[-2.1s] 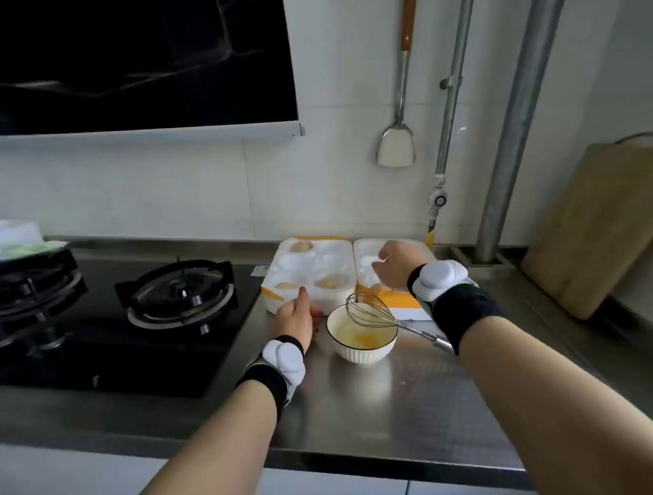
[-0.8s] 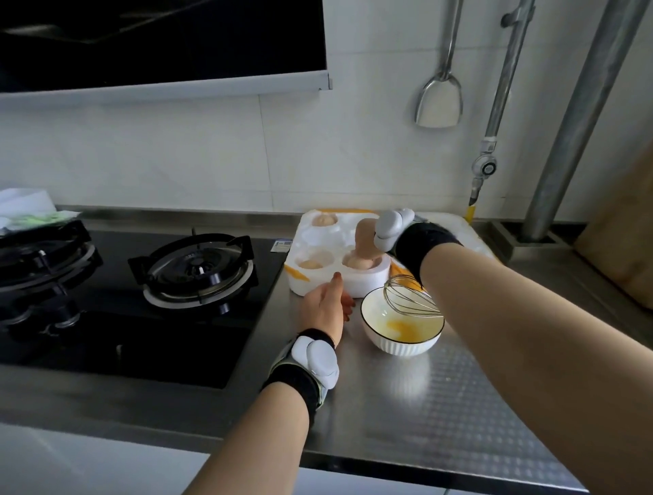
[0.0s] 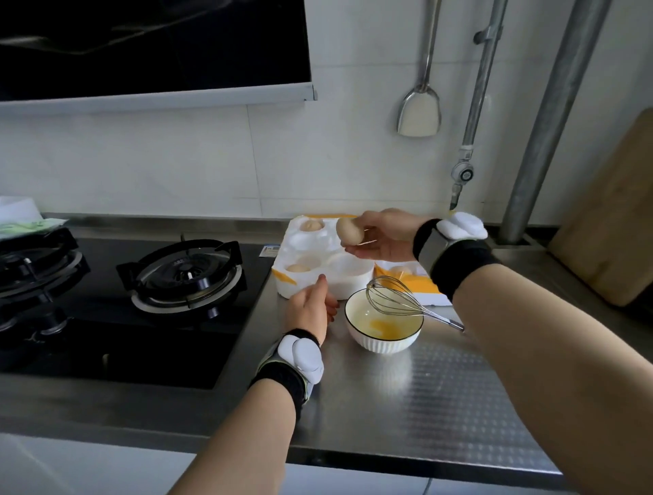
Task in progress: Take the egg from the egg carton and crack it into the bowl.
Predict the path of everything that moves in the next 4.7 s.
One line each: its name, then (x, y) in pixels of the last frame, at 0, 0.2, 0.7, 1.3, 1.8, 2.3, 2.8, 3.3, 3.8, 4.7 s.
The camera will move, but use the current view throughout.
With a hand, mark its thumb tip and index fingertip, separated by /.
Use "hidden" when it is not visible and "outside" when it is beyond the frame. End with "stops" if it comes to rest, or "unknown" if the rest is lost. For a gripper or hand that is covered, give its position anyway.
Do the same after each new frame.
brown egg (eggshell): (350, 232) (382, 222) (467, 307) (444, 297) (441, 293) (435, 286) (434, 288) (449, 297) (457, 315) (407, 291)
left hand: (322, 278)/(333, 306) (320, 277)/(332, 305) (338, 289)/(338, 305) (359, 314)/(362, 327) (354, 311)/(355, 324) (357, 318)/(357, 331) (361, 312)/(355, 330) (363, 311)/(355, 332) (347, 298)/(338, 312) (392, 296)/(392, 270)
right hand: (354, 225)/(347, 231) (387, 219)/(370, 222) (469, 296)/(450, 308) (443, 287)/(437, 295) (442, 283)/(434, 293) (441, 277)/(431, 304) (436, 277)/(425, 298) (450, 285)/(443, 296) (452, 325)/(455, 306) (411, 278)/(402, 282)

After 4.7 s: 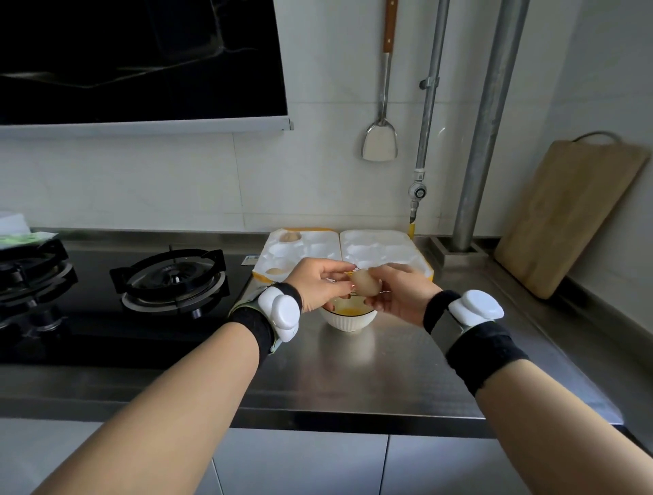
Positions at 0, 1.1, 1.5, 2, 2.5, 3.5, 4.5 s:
brown egg (eggshell): (365, 283) (351, 281) (353, 279) (353, 279) (353, 278) (342, 269) (217, 308)
left hand: (353, 286)/(354, 267) (350, 289)/(351, 274) (353, 286)/(353, 275) (354, 285)/(354, 274) (344, 288)/(354, 270) (342, 280)/(345, 270) (212, 306)/(226, 309)
right hand: (369, 273)/(363, 277) (358, 288)/(350, 274) (359, 286)/(351, 269) (356, 284)/(349, 266) (367, 285)/(353, 264) (355, 253)/(360, 251) (256, 290)/(259, 325)

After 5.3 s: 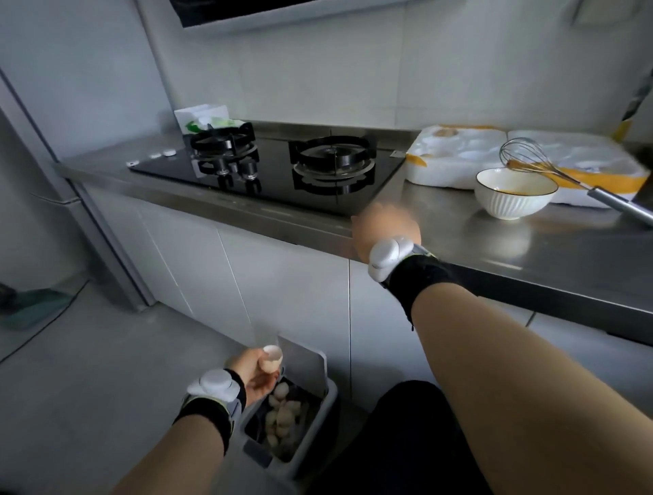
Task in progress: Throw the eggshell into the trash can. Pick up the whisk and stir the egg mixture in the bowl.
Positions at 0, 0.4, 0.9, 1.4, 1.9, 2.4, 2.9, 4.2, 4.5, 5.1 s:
brown egg (eggshell): (270, 358) (308, 412) hidden hidden hidden hidden hidden hidden hidden hidden
white ribbed bowl: (514, 194) (514, 194) (514, 194) (514, 194) (514, 194) (517, 188) (515, 179) (504, 185) stops
metal whisk: (576, 182) (576, 182) (576, 182) (576, 182) (573, 179) (561, 189) (562, 168) (578, 154) (578, 157) (588, 160)
left hand: (269, 359)/(274, 362) (279, 342)/(279, 355) (367, 252)/(375, 265) (429, 200)/(441, 210) (492, 185)/(483, 199) (505, 196)/(508, 203) (502, 198)/(506, 191) (490, 173)/(483, 186) stops
right hand: (356, 215)/(375, 219) (355, 214)/(374, 219) (371, 211)/(384, 230) (454, 160)/(452, 189) (631, 187)/(631, 193) (626, 210)/(621, 195) (630, 191)/(626, 180) (594, 124)/(574, 147) (601, 129)/(573, 150) (609, 135)/(578, 153)

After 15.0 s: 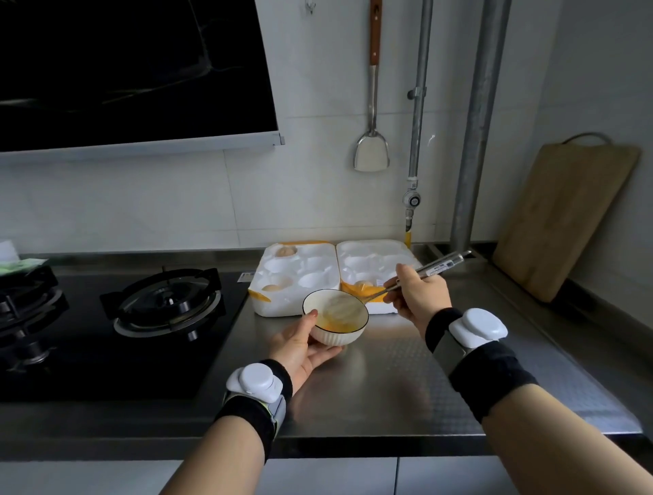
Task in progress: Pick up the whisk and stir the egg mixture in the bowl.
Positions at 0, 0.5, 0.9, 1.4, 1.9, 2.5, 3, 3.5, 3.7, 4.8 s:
right hand: (399, 270)/(385, 288) (398, 267)/(383, 287) (382, 271)/(377, 294) (384, 271)/(375, 288) (390, 275)/(379, 294) (391, 273)/(379, 291) (390, 277)/(377, 293) (393, 273)/(379, 291) (395, 275)/(380, 292) (395, 279)/(381, 293)

